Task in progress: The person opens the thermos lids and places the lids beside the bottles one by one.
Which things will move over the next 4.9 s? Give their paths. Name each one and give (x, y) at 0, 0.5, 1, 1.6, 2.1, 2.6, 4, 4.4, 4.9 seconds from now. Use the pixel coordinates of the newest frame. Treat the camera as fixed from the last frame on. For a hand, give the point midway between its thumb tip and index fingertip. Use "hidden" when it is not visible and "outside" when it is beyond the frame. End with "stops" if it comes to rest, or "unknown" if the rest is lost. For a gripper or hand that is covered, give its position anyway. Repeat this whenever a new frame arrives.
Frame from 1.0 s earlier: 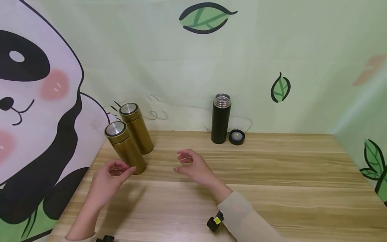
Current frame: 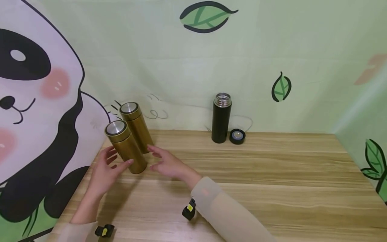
gold thermos bottle: (128, 151) (129, 151) (129, 152) (129, 152) (133, 152) (136, 153) (164, 155) (174, 156) (186, 155)
gold thermos lid with silver top: (117, 130) (117, 130) (117, 130) (119, 129) (123, 128) (125, 130) (157, 133) (168, 133) (181, 132)
left hand: (127, 150) (131, 148) (133, 148) (134, 148) (138, 149) (142, 150) (168, 154) (177, 152) (187, 152)
right hand: (150, 153) (146, 156) (144, 157) (143, 156) (146, 153) (148, 153) (172, 153) (180, 153) (191, 153)

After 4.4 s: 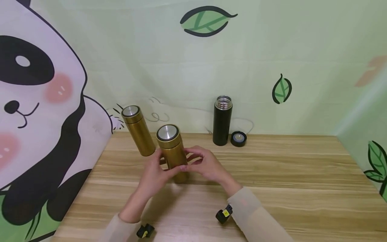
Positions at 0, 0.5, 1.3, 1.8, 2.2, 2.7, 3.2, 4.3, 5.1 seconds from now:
gold thermos bottle: (175, 158) (187, 158) (207, 158) (215, 159) (219, 161) (221, 165) stops
gold thermos lid with silver top: (169, 135) (183, 134) (206, 134) (216, 135) (221, 139) (223, 143) stops
left hand: (178, 154) (188, 154) (206, 154) (214, 155) (217, 159) (220, 161) (219, 162) (221, 160) (222, 156)
right hand: (181, 156) (192, 156) (209, 156) (216, 158) (218, 159) (220, 163) (219, 163) (218, 152) (212, 143)

